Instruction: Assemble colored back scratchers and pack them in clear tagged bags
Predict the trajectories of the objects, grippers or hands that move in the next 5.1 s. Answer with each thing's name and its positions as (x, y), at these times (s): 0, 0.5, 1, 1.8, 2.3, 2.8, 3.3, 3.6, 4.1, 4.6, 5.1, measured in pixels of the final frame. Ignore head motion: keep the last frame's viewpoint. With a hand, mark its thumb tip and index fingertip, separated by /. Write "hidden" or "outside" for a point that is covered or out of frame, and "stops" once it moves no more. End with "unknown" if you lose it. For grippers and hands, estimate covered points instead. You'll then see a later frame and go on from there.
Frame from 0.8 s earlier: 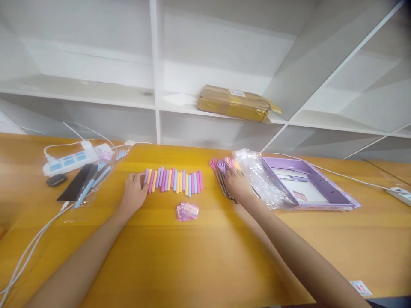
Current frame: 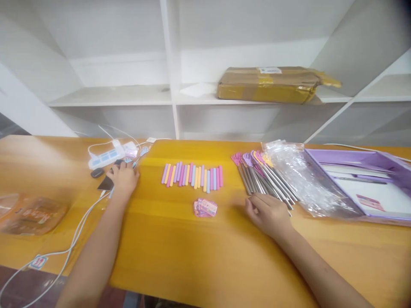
metal scratcher rod with blue claw: (123, 171) (124, 170) (166, 183) (197, 255) (194, 258) (194, 259) (194, 259) (192, 258) (183, 264) stops
light blue handle sleeve: hidden hidden hidden (180, 285) (178, 284) (177, 285) (175, 285) (168, 284) (151, 285) stops
clear plastic bag: (130, 157) (125, 171) (167, 182) (191, 259) (191, 261) (190, 261) (191, 260) (188, 261) (169, 267) (166, 269) (166, 269)
pink paper tag: (130, 150) (130, 151) (181, 166) (213, 216) (214, 221) (216, 222) (216, 223) (220, 227) (213, 205) (208, 209) (203, 210)
left hand: (137, 171)/(135, 166) (132, 170)/(124, 162) (170, 186)/(171, 169) (215, 240)/(208, 238) (215, 241)/(210, 237) (213, 244)/(212, 240) (215, 242)/(212, 239) (212, 247)/(216, 242) (202, 262)/(221, 262) (198, 262)/(219, 264) (198, 262)/(217, 265)
right hand: (247, 200)/(251, 210) (251, 196)/(256, 208) (245, 201)/(243, 199) (220, 221)/(218, 216) (222, 218)/(231, 219) (217, 228)/(221, 218) (226, 219)/(223, 219) (227, 221)/(228, 225) (214, 200)/(218, 205) (209, 220)/(206, 200) (203, 218)/(197, 203)

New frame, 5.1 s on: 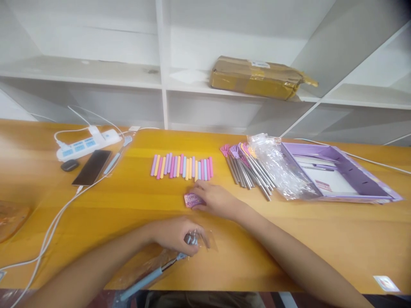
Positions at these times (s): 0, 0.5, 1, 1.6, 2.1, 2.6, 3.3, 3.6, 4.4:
metal scratcher rod with blue claw: (177, 258) (175, 254) (176, 252) (212, 239) (215, 238) (218, 235) (229, 240) (236, 250) (366, 285)
light blue handle sleeve: (142, 283) (144, 279) (143, 262) (194, 242) (193, 242) (199, 240) (199, 236) (205, 241) (155, 164)
clear plastic bag: (162, 264) (162, 260) (173, 263) (306, 223) (374, 162) (281, 155) (289, 161) (289, 161) hidden
left hand: (193, 251)/(211, 251) (202, 250)/(203, 245) (184, 275)/(195, 262) (197, 256)/(193, 260) (200, 260)/(203, 262) (207, 250)/(208, 257) (199, 231)/(197, 238) (206, 241)/(199, 242) (160, 166)/(160, 170)
right hand: (195, 209)/(189, 194) (207, 237)/(200, 224) (221, 228)/(215, 222) (314, 218)/(302, 203) (356, 153)/(350, 166) (271, 159)/(268, 159) (212, 227)/(223, 250) (222, 233)/(234, 260) (373, 282)/outside

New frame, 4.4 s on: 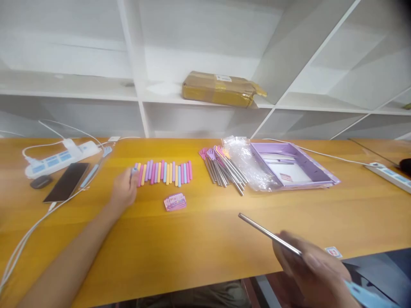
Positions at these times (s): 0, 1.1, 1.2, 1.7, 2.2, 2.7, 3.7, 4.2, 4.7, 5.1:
metal scratcher rod with blue claw: (297, 252) (240, 159) (240, 159) (234, 166) (228, 164) (228, 167) (233, 164) stops
metal scratcher rod with blue claw: (101, 160) (101, 160) (101, 160) (101, 160) (101, 160) (93, 165) (170, 232) (170, 237) (170, 237) (171, 244)
light blue handle sleeve: (90, 175) (90, 175) (90, 175) (90, 175) (90, 175) (102, 196) (145, 267) (143, 269) (143, 267) (140, 272)
clear plastic bag: (97, 166) (97, 166) (97, 166) (97, 166) (97, 166) (93, 166) (166, 240) (164, 246) (164, 246) (164, 252)
pink paper tag: (114, 139) (114, 139) (114, 139) (114, 139) (114, 139) (136, 157) (189, 200) (188, 208) (188, 206) (189, 210)
left hand: (137, 176)/(138, 180) (133, 173)/(133, 166) (132, 173)/(133, 167) (130, 175)/(133, 168) (123, 174)/(125, 166) (93, 169)/(94, 172) (185, 220)/(183, 208) (189, 229)/(189, 216) (189, 230)/(187, 214) (191, 238)/(185, 216)
right hand: (298, 248)/(295, 275) (239, 158)/(241, 158) (239, 159)/(240, 158) (232, 164)/(232, 163) (220, 159)/(226, 163) (216, 155)/(220, 161) (193, 204)/(197, 193) (192, 210)/(188, 207) (194, 205)/(192, 203) (193, 207)/(193, 207)

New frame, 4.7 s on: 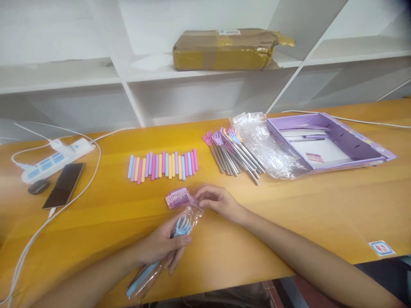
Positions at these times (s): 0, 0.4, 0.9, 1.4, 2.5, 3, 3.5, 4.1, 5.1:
metal scratcher rod with blue claw: (171, 242) (174, 248) (172, 245) (170, 241) (170, 239) (170, 239) (172, 241) (171, 242) (166, 257)
light blue handle sleeve: (142, 280) (141, 282) (140, 276) (141, 274) (141, 270) (142, 270) (140, 272) (138, 269) (130, 272)
pink paper tag: (193, 201) (195, 205) (193, 203) (196, 205) (194, 204) (194, 204) (198, 203) (201, 204) (177, 198)
left hand: (192, 235)/(192, 210) (196, 243)/(191, 212) (194, 241)/(192, 213) (192, 234)/(193, 213) (192, 232)/(192, 211) (191, 230)/(194, 214) (195, 235)/(196, 216) (194, 237)/(197, 213) (188, 267)/(201, 265)
right hand: (197, 205)/(195, 199) (198, 204)/(197, 205) (197, 205)/(194, 202) (202, 206)/(190, 200) (200, 210)/(190, 201) (201, 207)/(189, 202) (202, 199)/(199, 180) (207, 195)/(201, 189) (176, 190)/(179, 189)

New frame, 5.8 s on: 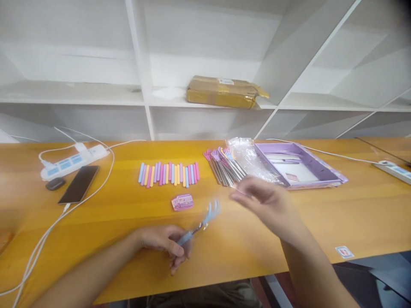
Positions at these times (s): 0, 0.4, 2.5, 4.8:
metal scratcher rod with blue claw: (199, 227) (197, 230) (253, 164) (233, 166)
light blue handle sleeve: (184, 240) (179, 242) (129, 168) (138, 176)
clear plastic bag: (226, 205) (286, 153) (253, 168) hidden
left hand: (184, 254)/(187, 257) (190, 257)/(187, 255) (130, 165)/(129, 163) (137, 174)/(138, 170)
right hand: (239, 186)/(247, 191) (255, 161)/(254, 164) (253, 156)/(257, 160) unknown

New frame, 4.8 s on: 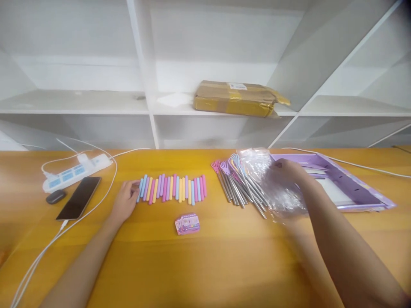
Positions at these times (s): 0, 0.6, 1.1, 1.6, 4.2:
light blue handle sleeve: (139, 190) (142, 190) (145, 190) (147, 190) (147, 200)
clear plastic bag: hidden (264, 181) (266, 183) (268, 186) (295, 197)
left hand: (138, 188)/(140, 183) (140, 186)/(141, 183) (141, 186)/(142, 183) (142, 188)/(143, 184) (218, 236)/(229, 216)

